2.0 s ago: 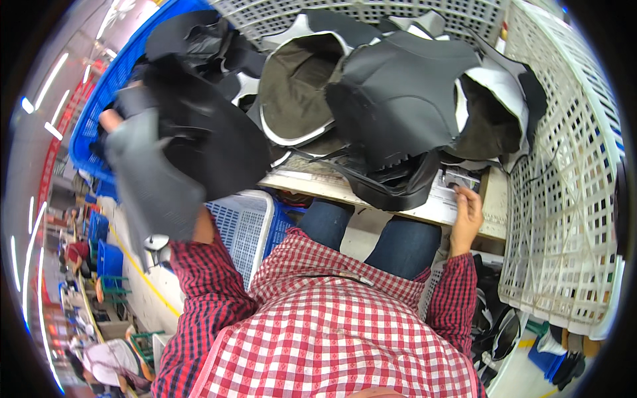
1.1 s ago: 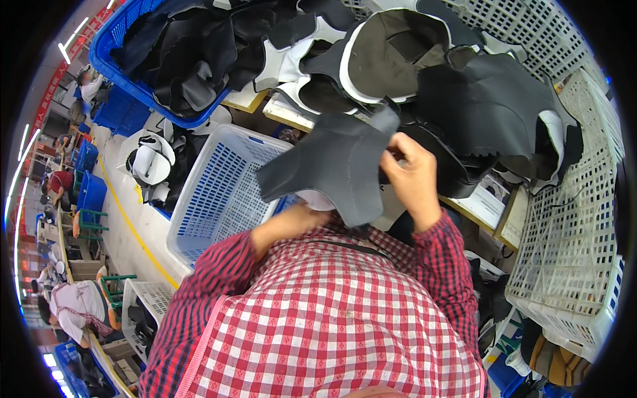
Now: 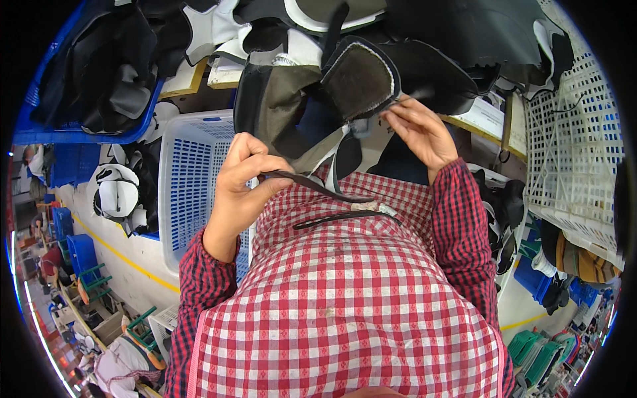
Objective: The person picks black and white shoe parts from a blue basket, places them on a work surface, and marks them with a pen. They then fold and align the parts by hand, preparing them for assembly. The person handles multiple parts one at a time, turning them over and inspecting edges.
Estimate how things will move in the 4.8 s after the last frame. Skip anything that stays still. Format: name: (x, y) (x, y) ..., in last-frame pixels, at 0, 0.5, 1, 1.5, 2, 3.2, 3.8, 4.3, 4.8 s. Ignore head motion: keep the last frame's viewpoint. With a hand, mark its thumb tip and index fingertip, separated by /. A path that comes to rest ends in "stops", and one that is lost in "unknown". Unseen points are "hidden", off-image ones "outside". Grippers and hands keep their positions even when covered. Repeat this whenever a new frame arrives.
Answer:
black leather shoe upper: (311, 109) (307, 107) (298, 72) (300, 66) (302, 79) (289, 93) (300, 58) (337, 22) (316, 44)
left hand: (289, 184)/(288, 169) (273, 178)/(269, 165) (237, 155)/(241, 142) (261, 145)/(248, 148) (286, 152)/(282, 134) (253, 128)/(255, 93) (311, 117)/(335, 94) (307, 112)/(317, 92) (308, 86)/(310, 76)
right hand: (417, 110)/(404, 103) (370, 148)/(344, 169) (408, 76)/(376, 45) (322, 120)/(303, 95) (337, 130)/(321, 117) (316, 140)/(313, 127) (344, 67)/(330, 69) (393, 36)/(376, 33) (347, 68)/(342, 65)

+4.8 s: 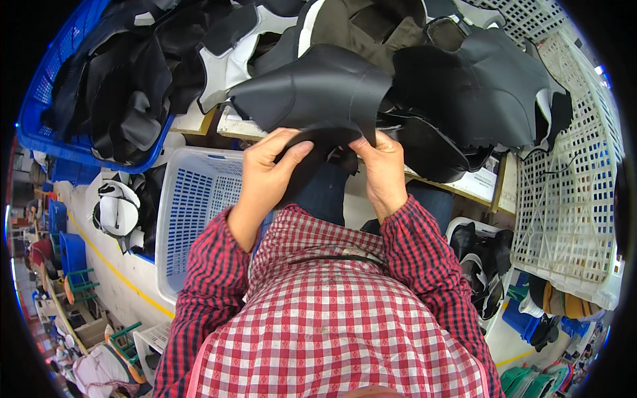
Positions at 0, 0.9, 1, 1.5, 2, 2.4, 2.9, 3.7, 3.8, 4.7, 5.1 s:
black leather shoe upper: (318, 104) (313, 116) (310, 123) (352, 180) (359, 209) (352, 207) (365, 207) (363, 207) (363, 206) (357, 207) (332, 227)
left hand: (307, 147)/(310, 136) (302, 153)/(323, 145) (299, 156)/(313, 146) (233, 190)/(246, 191) (325, 242)/(332, 218) (308, 218)/(325, 198) (346, 237)/(348, 228) (345, 229)/(357, 222) (345, 230)/(357, 223) (344, 223)/(345, 221) (315, 200)/(317, 203)
right hand: (346, 130)/(342, 126) (347, 134)/(342, 129) (342, 139)/(338, 135) (361, 225)/(364, 224) (379, 256)/(371, 248) (369, 245)/(367, 241) (366, 236)/(375, 232) (357, 232)/(370, 232) (357, 232)/(370, 232) (373, 226)/(378, 202) (345, 229)/(356, 226)

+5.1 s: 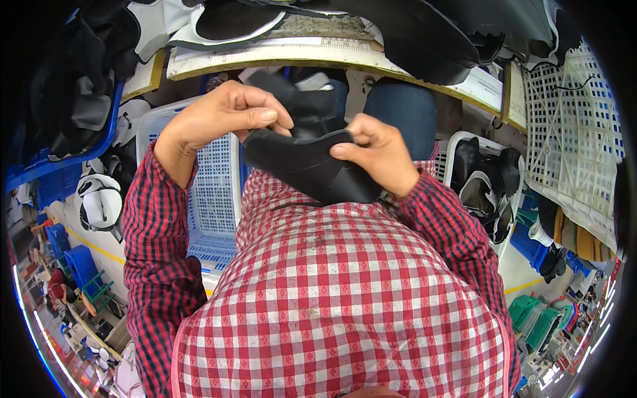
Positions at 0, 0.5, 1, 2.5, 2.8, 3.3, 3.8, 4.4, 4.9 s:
black leather shoe upper: (311, 149) (322, 144) (323, 142) (309, 130) (310, 129) (312, 134) (199, 156) (328, 119) (332, 103)
left hand: (280, 118)/(287, 124) (299, 133)/(311, 128) (300, 130)/(313, 126) (298, 139)/(283, 117) (298, 134)/(285, 120) (295, 126)/(289, 126) (124, 97)/(142, 100) (213, 226)/(255, 172) (314, 147)/(324, 110)
right hand: (328, 149)/(341, 143) (336, 158)/(335, 145) (331, 153)/(331, 141) (313, 142)/(304, 126) (312, 140)/(306, 126) (319, 143)/(326, 134) (379, 75)/(368, 28) (385, 117)/(377, 101) (388, 104)/(371, 89)

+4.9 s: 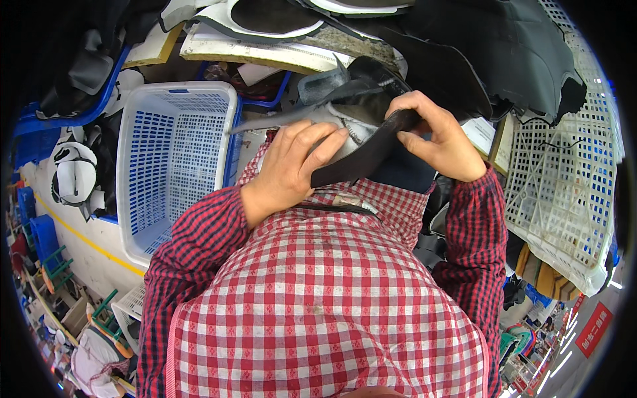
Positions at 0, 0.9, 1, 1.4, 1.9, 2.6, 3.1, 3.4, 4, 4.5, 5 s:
black leather shoe upper: (356, 124) (327, 114) (312, 118) (330, 148) (331, 138) (344, 141) (344, 156) (337, 156) (341, 161) (338, 166) (339, 169)
left hand: (327, 161)/(354, 131) (312, 131)/(316, 122) (292, 151)/(300, 139) (273, 192)/(284, 183) (316, 184)/(332, 171) (328, 121)/(345, 89) (314, 186)/(342, 178) (331, 132)/(332, 129) (333, 141)/(342, 137) (336, 144)/(347, 141) (336, 144)/(348, 145)
right hand: (403, 136)/(394, 120) (393, 165)/(394, 152) (388, 184)/(388, 172) (380, 210)/(370, 184) (382, 189)/(383, 180) (352, 166)/(358, 160) (356, 154)/(350, 139) (354, 157)/(359, 143) (360, 161)/(366, 148) (360, 157)/(373, 141) (357, 155)/(371, 141)

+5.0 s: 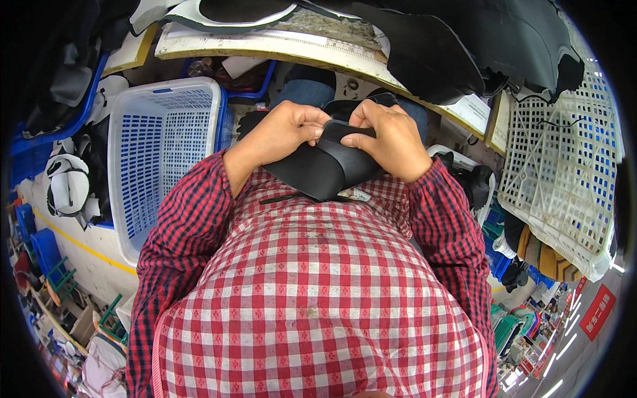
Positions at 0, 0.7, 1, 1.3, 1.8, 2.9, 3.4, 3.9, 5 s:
black leather shoe upper: (326, 157) (334, 153) (331, 153) (337, 156) (332, 148) (336, 146) (320, 150) (330, 147) (336, 149)
left hand: (322, 132)/(335, 132) (324, 144)/(321, 141) (318, 150)/(323, 138) (337, 156)/(342, 146) (327, 147)/(332, 141) (340, 112)/(349, 104) (325, 100)/(326, 101) (341, 110)/(353, 105) (339, 150)/(343, 139)
right hand: (345, 142)/(358, 126) (360, 137)/(378, 108) (364, 154)/(376, 122) (362, 149)/(378, 119) (368, 137)/(377, 130) (361, 136)/(381, 120) (352, 158)/(361, 139) (355, 140)/(381, 125) (367, 138)/(378, 136)

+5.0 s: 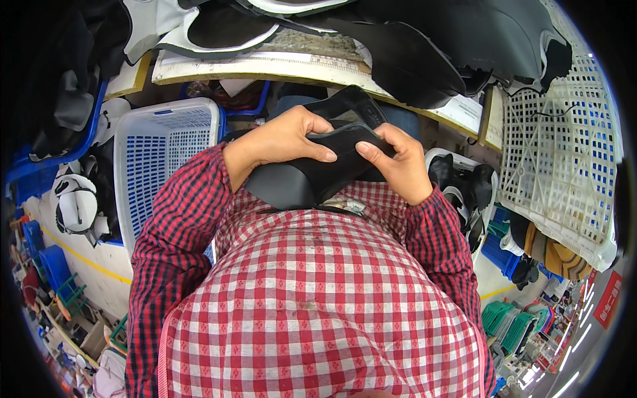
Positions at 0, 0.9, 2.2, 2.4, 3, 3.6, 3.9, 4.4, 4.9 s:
black leather shoe upper: (326, 161) (324, 163) (320, 167) (321, 167) (325, 165) (320, 161) (322, 122) (241, 65) (247, 66)
left hand: (329, 162)/(333, 151) (328, 153)/(327, 143) (321, 154)/(316, 146) (325, 156)/(328, 142) (328, 154)/(330, 145) (303, 159)/(305, 146) (252, 141)/(242, 119) (202, 138)/(243, 113) (199, 119)/(224, 107)
right hand: (355, 149)/(367, 146) (348, 149)/(359, 140) (360, 154)/(357, 139) (345, 157)/(344, 144) (356, 146)/(358, 141) (361, 148)/(358, 142) (404, 178)/(417, 144) (293, 145)/(269, 131) (298, 153)/(273, 140)

